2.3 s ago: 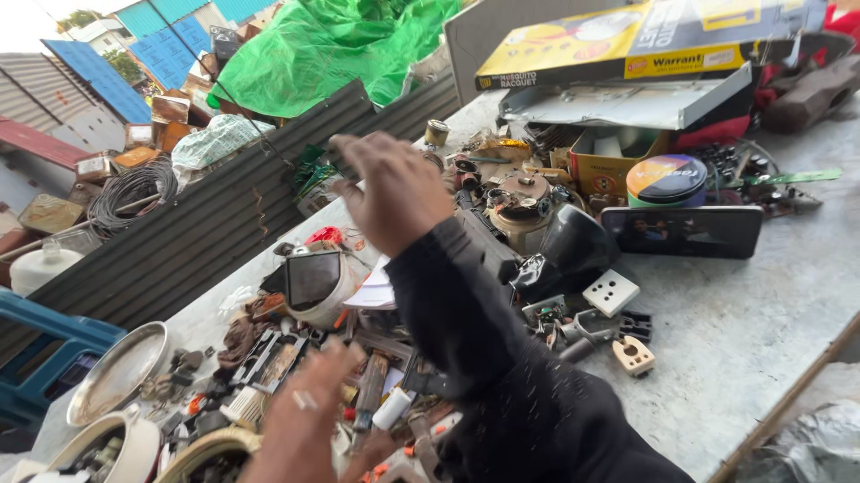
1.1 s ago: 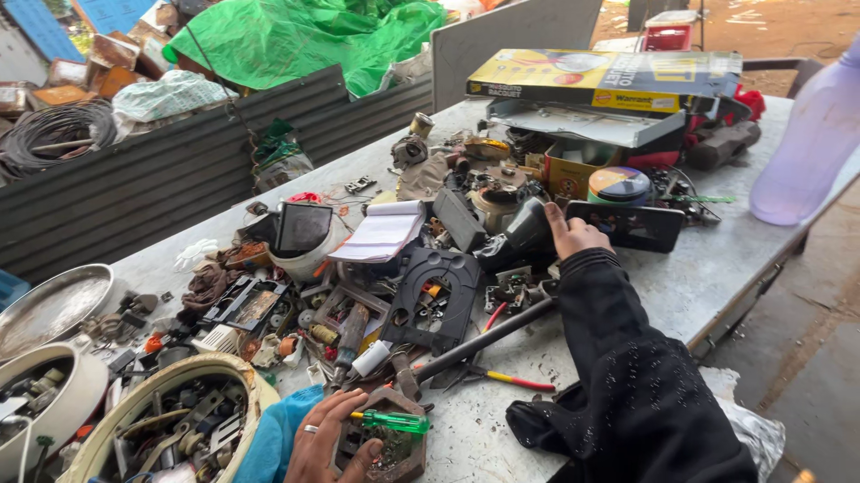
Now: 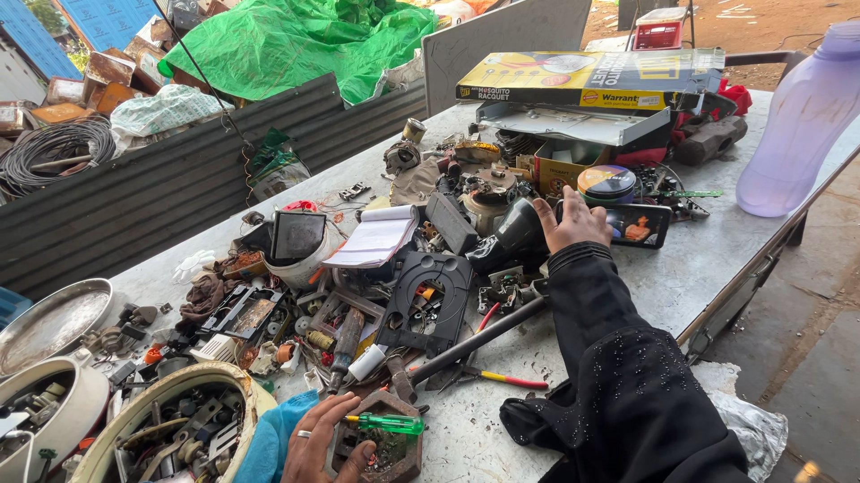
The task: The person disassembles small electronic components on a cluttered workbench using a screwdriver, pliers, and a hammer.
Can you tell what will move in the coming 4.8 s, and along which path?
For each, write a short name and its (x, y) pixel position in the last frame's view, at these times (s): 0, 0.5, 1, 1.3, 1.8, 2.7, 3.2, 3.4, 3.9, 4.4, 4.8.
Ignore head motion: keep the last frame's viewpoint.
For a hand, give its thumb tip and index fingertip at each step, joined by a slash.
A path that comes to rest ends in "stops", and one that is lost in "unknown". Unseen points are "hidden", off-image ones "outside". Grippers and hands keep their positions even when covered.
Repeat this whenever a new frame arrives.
green-handled screwdriver: (380, 423) (380, 417) (368, 422) (387, 396) (388, 364) (392, 345) (391, 351) (390, 349) (389, 372) (393, 400) (382, 407)
small dark metal component: hidden hidden hidden (336, 424) (329, 408) hidden hidden (326, 406) (317, 405) (327, 405) (362, 416)
left hand: (371, 441)/(355, 402) (363, 434)/(347, 391) (330, 427)/(334, 396) (350, 429)/(332, 403) (336, 419)/(330, 404) (322, 448)/(326, 407) (325, 444)/(332, 415) (328, 418)/(329, 395) (327, 413)/(328, 394) (330, 416)/(328, 397) (343, 420)/(348, 403)
right hand: (536, 203)/(571, 187) (473, 245)/(485, 211) (399, 397)/(392, 376) (394, 410)/(388, 383) (396, 374)/(385, 352) (405, 356)/(376, 326) (406, 359)/(378, 334) (407, 357)/(379, 332) (410, 380)/(375, 363) (400, 420)/(371, 391) (395, 425)/(382, 408)

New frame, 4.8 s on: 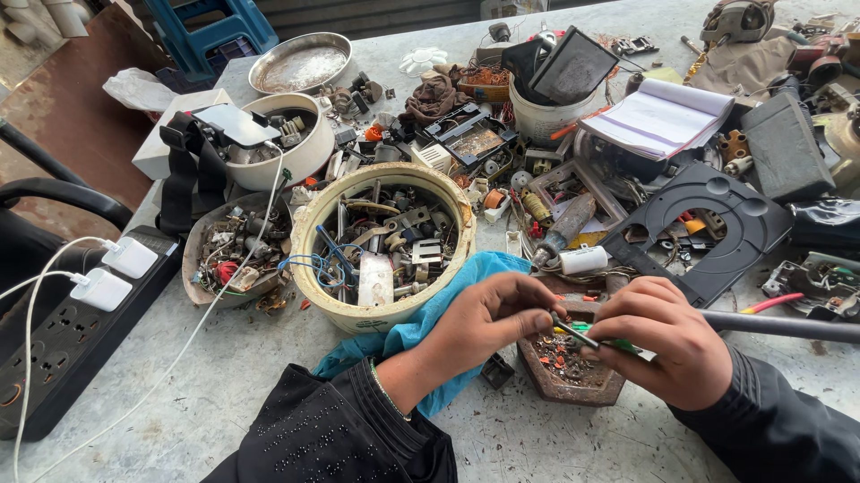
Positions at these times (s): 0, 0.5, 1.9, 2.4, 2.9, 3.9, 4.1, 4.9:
green-handled screwdriver: (591, 331) (589, 328) (596, 327) (603, 320) (608, 288) (597, 316) (598, 312) (609, 316)
small round beige component: hidden hidden hidden hidden (421, 218) (538, 332) (548, 351) (566, 351)
small dark metal component: (564, 326) (579, 350) hidden hidden hidden hidden hidden hidden
left hand: (544, 319)/(553, 303) (555, 344)/(577, 334) (508, 281)/(514, 239) (405, 242)/(409, 223) (419, 236)/(424, 205) (537, 349)/(569, 309) (551, 363)/(570, 334) (551, 362)/(573, 334)
right hand: (596, 357)/(593, 334) (590, 371)/(589, 344) (615, 295)/(606, 254) (610, 343)/(587, 297) (619, 303)/(608, 278) (613, 329)/(594, 302) (613, 324)/(595, 299) (628, 333)/(604, 297)

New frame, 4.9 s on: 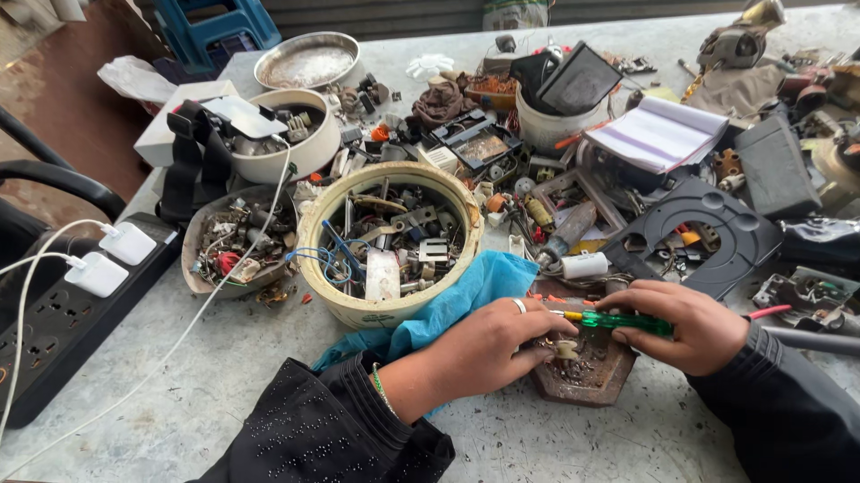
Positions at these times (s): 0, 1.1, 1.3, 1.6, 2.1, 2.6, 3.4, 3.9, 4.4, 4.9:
green-handled screwdriver: (602, 319) (586, 320) (580, 317) (589, 314) (581, 325) (602, 318) (599, 317) (599, 314) (598, 311) (611, 316)
small round beige component: (564, 349) (563, 325) (570, 342) (574, 338) (561, 334) (555, 329) (540, 329) (553, 331) (554, 329) (568, 327)
left hand: (549, 359)/(572, 333) (550, 332)/(561, 306) (558, 350)/(568, 326) (561, 346)/(568, 329) (562, 357)/(564, 320) (563, 343)/(565, 313) (552, 339)/(555, 316) (552, 345)/(555, 325) (550, 343)/(563, 322) (561, 336)/(581, 314)
right hand: (620, 337)/(598, 301) (592, 360)/(589, 320) (588, 355)/(584, 330) (592, 352)/(588, 329) (593, 342)/(588, 321) (643, 285)/(639, 270) (672, 389)/(669, 359) outside outside (610, 378)/(616, 336)

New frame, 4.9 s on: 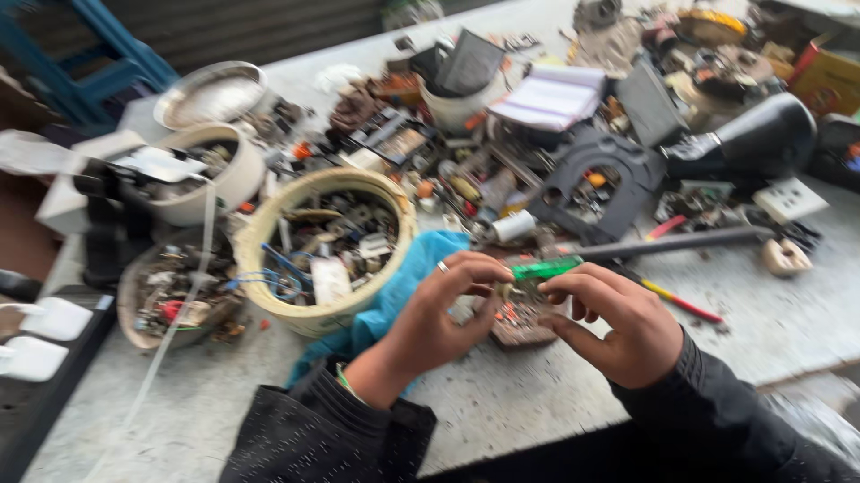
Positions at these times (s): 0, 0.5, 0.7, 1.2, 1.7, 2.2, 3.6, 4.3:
small round beige component: (503, 291) (511, 297) (516, 304) (509, 298) (514, 290) (528, 263) (532, 301) (517, 304)
left hand: (499, 301)/(509, 277) (506, 308)/(502, 272) (509, 315)/(512, 274) (514, 314)/(507, 259) (503, 300)/(506, 264) (488, 292)/(497, 265) (475, 291)/(474, 262) (455, 299)/(461, 273)
right hand: (548, 325)/(545, 288) (514, 313)/(494, 277) (529, 310)/(509, 274) (526, 313)/(511, 276) (527, 308)/(513, 275) (537, 279)/(529, 251) (543, 315)/(529, 287) (556, 267)/(536, 251)

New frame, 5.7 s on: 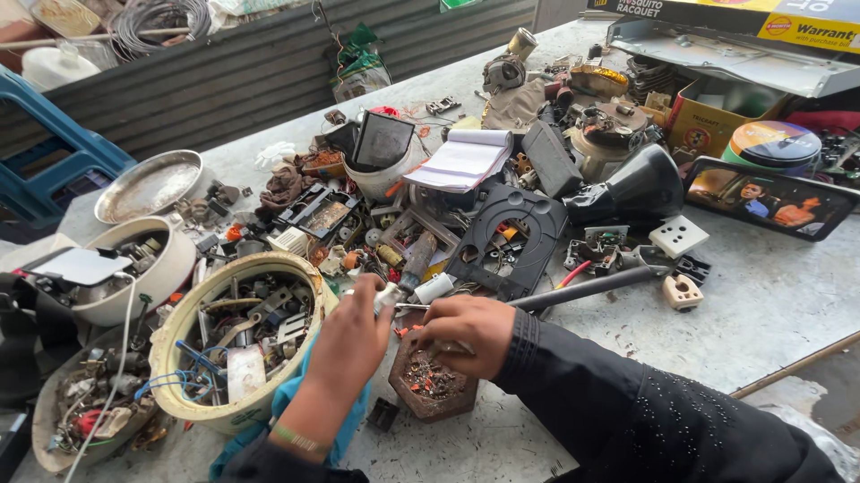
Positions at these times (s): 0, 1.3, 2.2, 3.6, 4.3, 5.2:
green-handled screwdriver: (443, 309) (446, 309) (456, 315) (454, 310) hidden (496, 306)
blue cloth: (312, 402) (312, 402) (312, 402) (338, 368) (288, 424) (233, 457)
small round beige component: hidden (433, 358) (428, 339) (438, 334) hidden hidden
small white plastic piece: (386, 297) (408, 361) (404, 344) hidden hidden hidden
left hand: (388, 309)/(375, 293) (410, 374)/(409, 343) (394, 364)/(388, 355) (333, 352)/(342, 319) (349, 413)/(344, 378) (296, 475)/(271, 458)
right hand: (444, 361)/(422, 341) (447, 370)/(431, 346) (443, 351)/(431, 337) (446, 351)/(440, 331) (444, 360)/(432, 337) (438, 361)/(432, 340)

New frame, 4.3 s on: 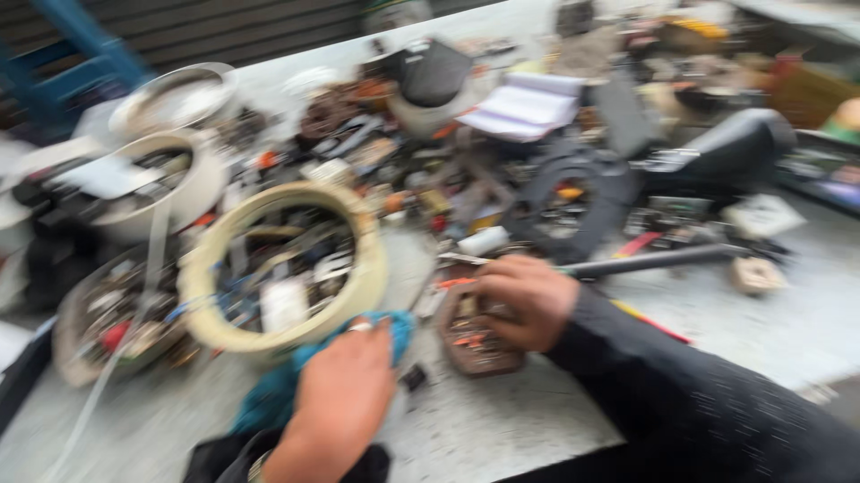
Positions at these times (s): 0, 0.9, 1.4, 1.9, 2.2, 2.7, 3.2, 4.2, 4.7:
green-handled screwdriver: hidden (548, 276) (550, 273) (509, 274) (544, 272) (543, 275) (542, 278) (515, 300) (494, 279)
blue cloth: (316, 369) (255, 392) (297, 385) (261, 357) (184, 399) (165, 412) stops
pink-handled pliers: (375, 406) (375, 406) (375, 406) (375, 406) (375, 406) (375, 406) (368, 400) (409, 409) (412, 393)
left hand: (382, 367)/(380, 331) (320, 418)/(296, 399) (342, 392)/(319, 378) (217, 409)/(179, 391) (268, 421)/(237, 395) (410, 410)/(387, 360) (370, 413)/(349, 366) (407, 392)/(407, 384) (418, 373)/(408, 373)

